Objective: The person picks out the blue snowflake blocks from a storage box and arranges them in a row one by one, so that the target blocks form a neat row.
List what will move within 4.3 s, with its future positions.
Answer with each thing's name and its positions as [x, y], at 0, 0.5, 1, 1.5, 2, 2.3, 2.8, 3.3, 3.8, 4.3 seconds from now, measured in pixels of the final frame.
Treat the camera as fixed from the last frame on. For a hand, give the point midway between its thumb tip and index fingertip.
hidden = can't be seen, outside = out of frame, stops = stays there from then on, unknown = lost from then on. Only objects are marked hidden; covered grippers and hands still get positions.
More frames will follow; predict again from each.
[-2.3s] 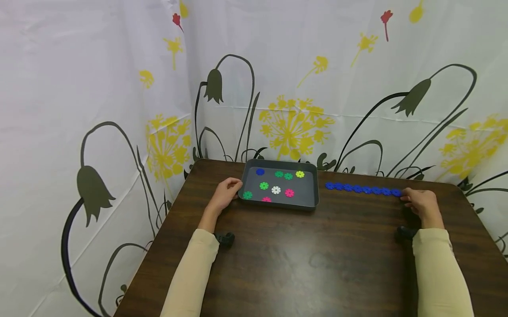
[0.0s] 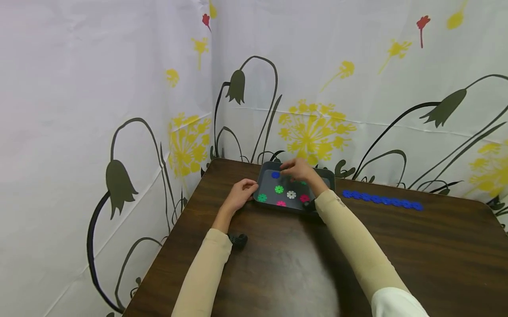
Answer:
blue snowflake block: [275, 174] [275, 175] [275, 176] [277, 179] [291, 178] [301, 181] [319, 185] [358, 192] [402, 196] [430, 198]
right hand: [270, 171] [267, 172] [267, 177] [272, 177] [285, 178] [294, 180] [312, 184] [348, 190] [393, 194] [415, 199]

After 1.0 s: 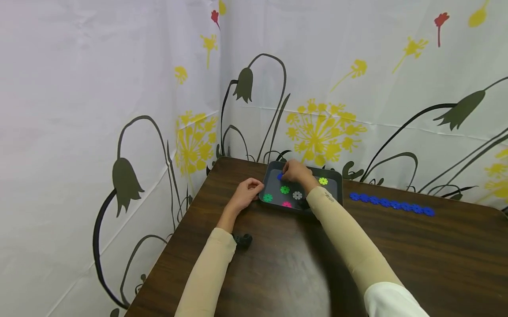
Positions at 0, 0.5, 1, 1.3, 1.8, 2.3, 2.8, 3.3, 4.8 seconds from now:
blue snowflake block: [281, 176] [283, 179] [297, 179] [308, 182] [326, 186] [366, 195] [412, 199] [441, 203] [443, 209]
right hand: [273, 177] [278, 177] [292, 178] [301, 181] [319, 186] [357, 193] [402, 197] [426, 203] [433, 211]

